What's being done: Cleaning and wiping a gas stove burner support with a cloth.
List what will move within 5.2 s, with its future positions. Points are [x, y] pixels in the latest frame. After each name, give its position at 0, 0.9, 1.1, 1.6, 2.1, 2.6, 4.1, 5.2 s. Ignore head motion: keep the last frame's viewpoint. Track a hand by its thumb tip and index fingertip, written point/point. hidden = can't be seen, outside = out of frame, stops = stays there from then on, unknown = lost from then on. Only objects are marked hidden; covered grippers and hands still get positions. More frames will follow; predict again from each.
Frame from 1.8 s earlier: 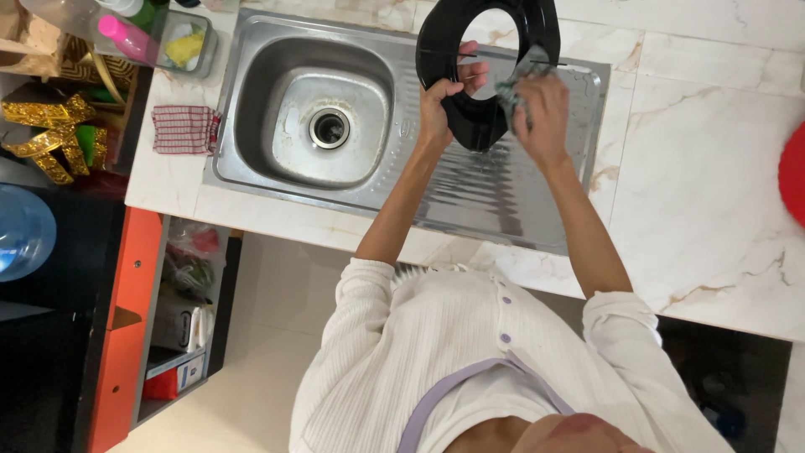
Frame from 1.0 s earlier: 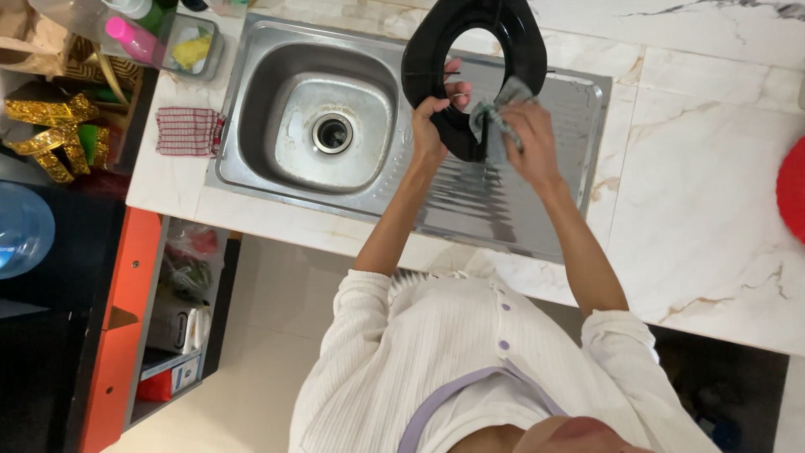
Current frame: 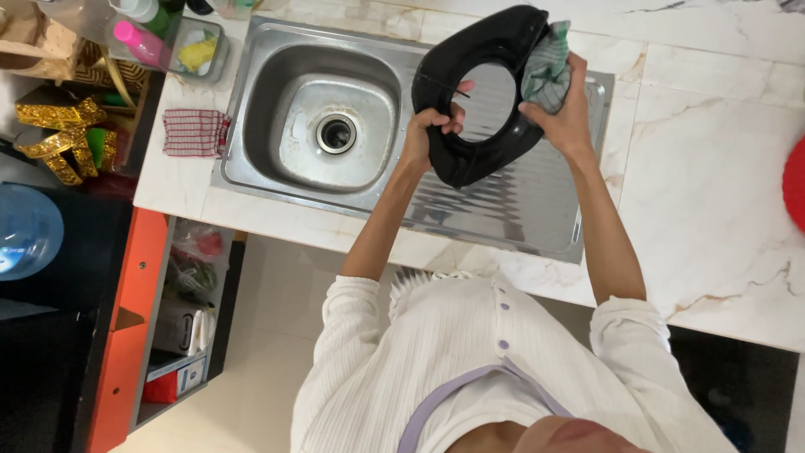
black stove burner support: [484, 96] [500, 104] [492, 115] [487, 129] [504, 144] [504, 144] [475, 131] [502, 117]
green striped cloth: [547, 69] [551, 43] [547, 57] [509, 59] [484, 80] [495, 81] [506, 66] [484, 88]
left hand: [442, 119]/[467, 86] [472, 141]/[492, 101] [467, 142]/[486, 106] [460, 133]/[486, 113] [464, 136]/[490, 120] [468, 137]/[496, 124] [477, 142]/[483, 131] [465, 136]/[476, 120]
right hand: [519, 101]/[562, 50] [536, 66]/[565, 35] [532, 84]/[554, 41] [513, 88]/[512, 61] [498, 102]/[497, 71] [502, 104]/[502, 71] [495, 75]/[500, 48] [489, 115]/[492, 78]

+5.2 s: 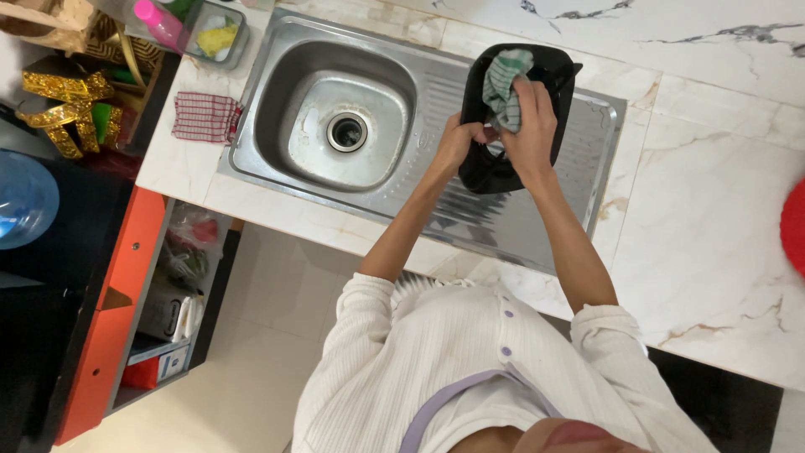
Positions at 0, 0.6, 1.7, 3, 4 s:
black stove burner support: [518, 118] [516, 99] [519, 99] [514, 91] [508, 91]
green striped cloth: [504, 86] [493, 101] [490, 110] [523, 94] [600, 59]
left hand: [479, 133]/[491, 119] [477, 126]/[483, 113] [468, 136]/[475, 111] [471, 145]/[481, 97] [447, 135]/[471, 77]
right hand: [507, 114]/[515, 76] [500, 139]/[492, 108] [505, 151]/[495, 118] [515, 133]/[529, 86] [568, 74]/[594, 36]

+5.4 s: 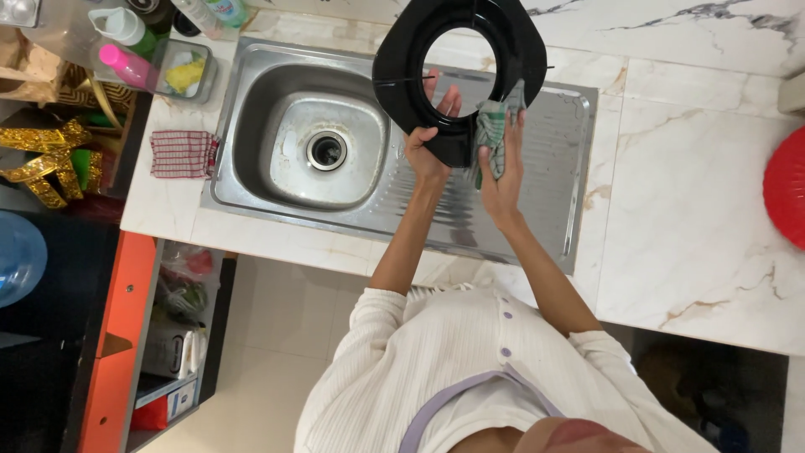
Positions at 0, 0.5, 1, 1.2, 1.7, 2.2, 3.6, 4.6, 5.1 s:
black stove burner support: [459, 70] [484, 98] [494, 110] [497, 111] [511, 137] [496, 112] [470, 61] [478, 59] [490, 90]
green striped cloth: [494, 132] [573, 53] [573, 68] [585, 73] [565, 79] [541, 111] [523, 98] [495, 130] [568, 96]
left hand: [436, 134]/[422, 77] [434, 148]/[443, 94] [437, 156]/[458, 101] [434, 147]/[447, 103] [498, 126]/[493, 109] [449, 95]/[459, 97] [399, 102]/[424, 86] [414, 99]/[433, 81] [424, 78]/[462, 69]
right hand: [486, 142]/[513, 108] [569, 57]/[600, 13] [536, 82]/[557, 43] [550, 85]/[569, 52] [545, 88]/[558, 63] [525, 89]/[591, 55] [526, 74]/[558, 60] [503, 100]/[533, 90] [552, 88]/[569, 74]

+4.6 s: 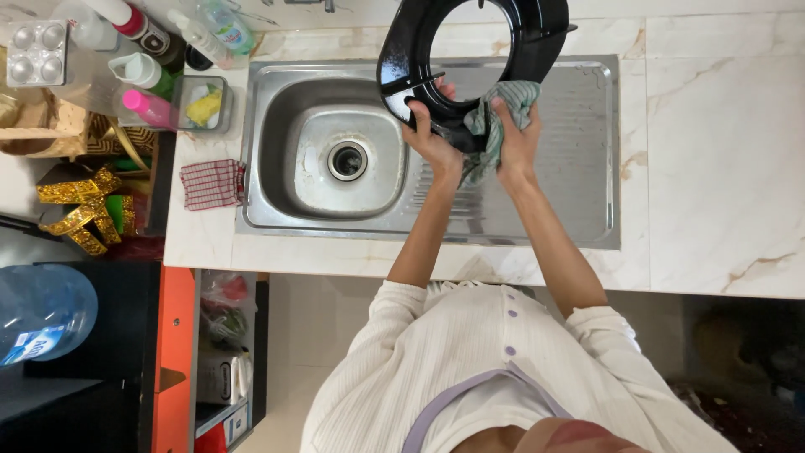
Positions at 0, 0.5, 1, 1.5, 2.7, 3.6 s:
black stove burner support: [470, 53] [485, 84] [498, 63] [545, 66] [723, 95] outside
green striped cloth: [498, 121] [569, 76] [524, 123] [593, 108] [692, 180] outside
left hand: [410, 104]/[427, 82] [415, 83]/[455, 66] [415, 107]/[444, 76] [459, 103]/[491, 69] [656, 97]/[671, 101] outside
right hand: [502, 90]/[533, 75] [551, 71]/[567, 53] [542, 99]/[567, 86] [597, 84]/[612, 73] [728, 180]/[738, 186] outside

